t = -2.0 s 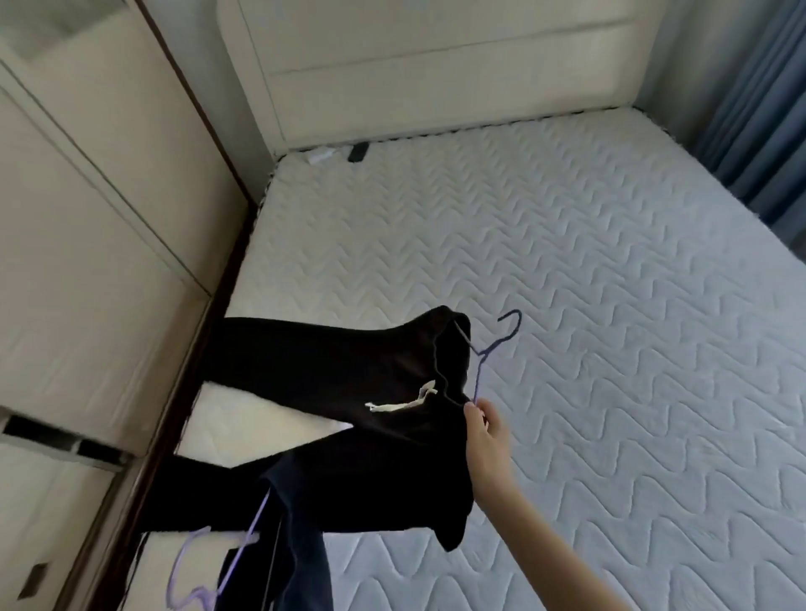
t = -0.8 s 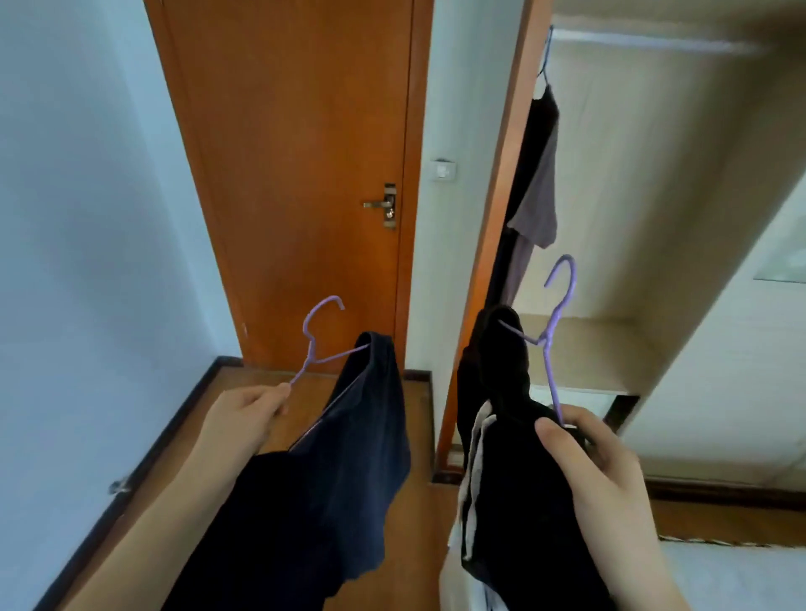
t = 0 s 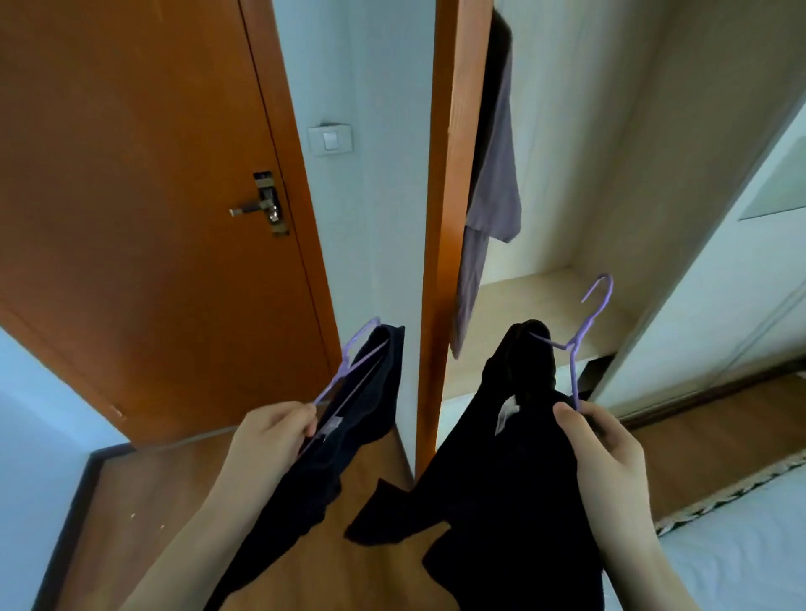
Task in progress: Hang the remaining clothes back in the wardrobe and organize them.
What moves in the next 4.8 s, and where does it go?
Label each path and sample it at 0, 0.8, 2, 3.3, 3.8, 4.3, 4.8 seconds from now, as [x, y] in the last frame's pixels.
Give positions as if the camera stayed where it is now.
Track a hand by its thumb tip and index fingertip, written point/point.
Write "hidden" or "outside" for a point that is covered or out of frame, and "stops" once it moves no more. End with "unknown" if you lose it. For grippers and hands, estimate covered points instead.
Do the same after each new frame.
black drawstring pants on purple hanger: [510, 498] [649, 270] [682, 3] [686, 16] [706, 63] [719, 71] outside
navy sweatshirt on purple hanger: [309, 472] [539, 279] [575, 51] [599, 49] [599, 49] [599, 49] [577, 72]
left hand: [312, 405]/[305, 443] [530, 214]/[532, 214] outside outside unknown
right hand: [556, 406]/[548, 425] [667, 175]/[658, 181] outside outside outside outside outside

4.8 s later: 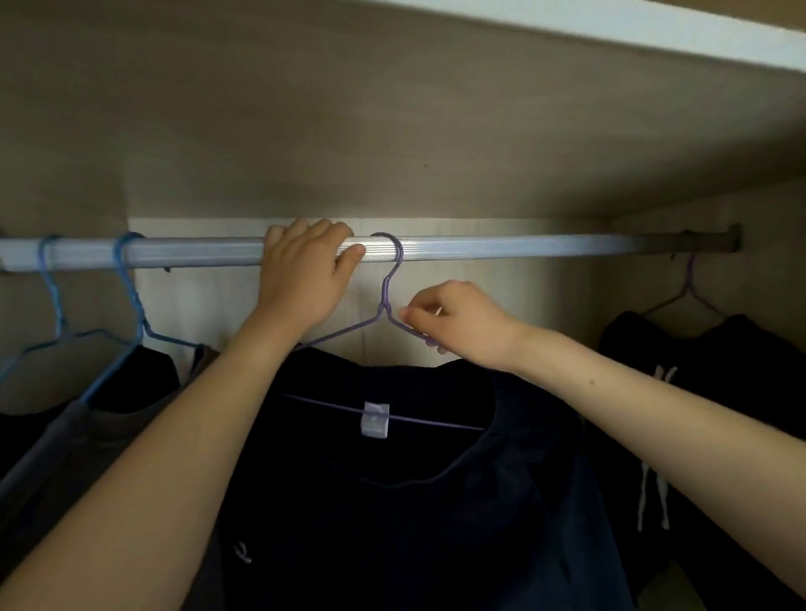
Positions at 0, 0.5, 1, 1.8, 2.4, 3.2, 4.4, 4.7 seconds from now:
navy sweatshirt on purple hanger: [403, 517] [502, 482] [620, 483] [613, 486] [581, 486] [622, 464] stops
gray T-shirt on blue hanger: [88, 485] [88, 485] [88, 485] [88, 485] [88, 485] [88, 485] [445, 485] [498, 478]
left hand: [357, 246]/[345, 245] [357, 248]/[345, 250] [351, 247]/[340, 251] [355, 245]/[346, 248] [356, 244]/[347, 248] [289, 235]/[284, 215] [421, 340]/[417, 369] [460, 338]/[461, 361]
right hand: [404, 312]/[412, 334] [489, 323]/[498, 343] [620, 314]/[628, 334] [593, 315]/[600, 334] [581, 319]/[599, 342] [419, 239]/[421, 223] [484, 243]/[478, 248] [497, 244]/[492, 248]

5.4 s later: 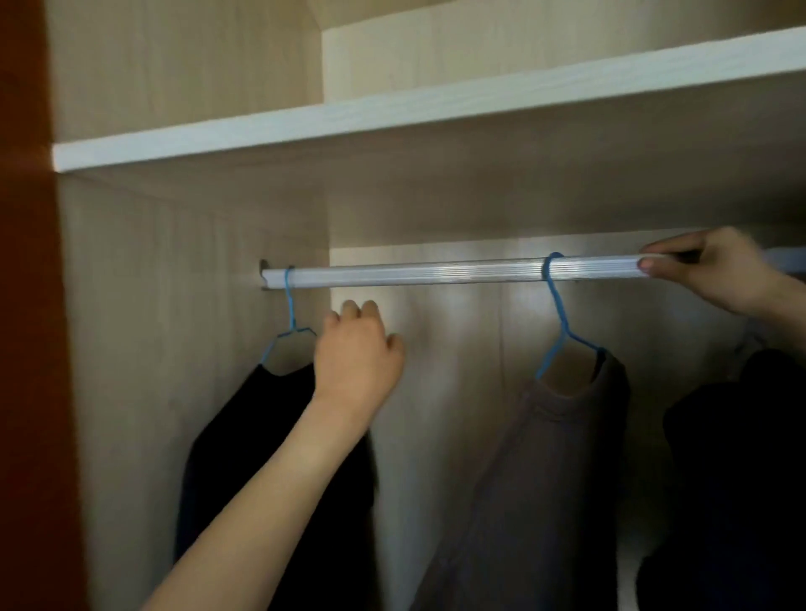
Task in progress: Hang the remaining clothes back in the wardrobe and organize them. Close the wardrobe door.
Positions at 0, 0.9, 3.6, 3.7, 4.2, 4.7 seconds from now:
black Li-Ning T-shirt on blue hanger: [264, 485] [389, 500] outside outside hidden hidden
left hand: [388, 335]/[368, 318] [379, 374]/[391, 375] unknown
right hand: [628, 259]/[624, 257] [643, 266]/[639, 261] unknown

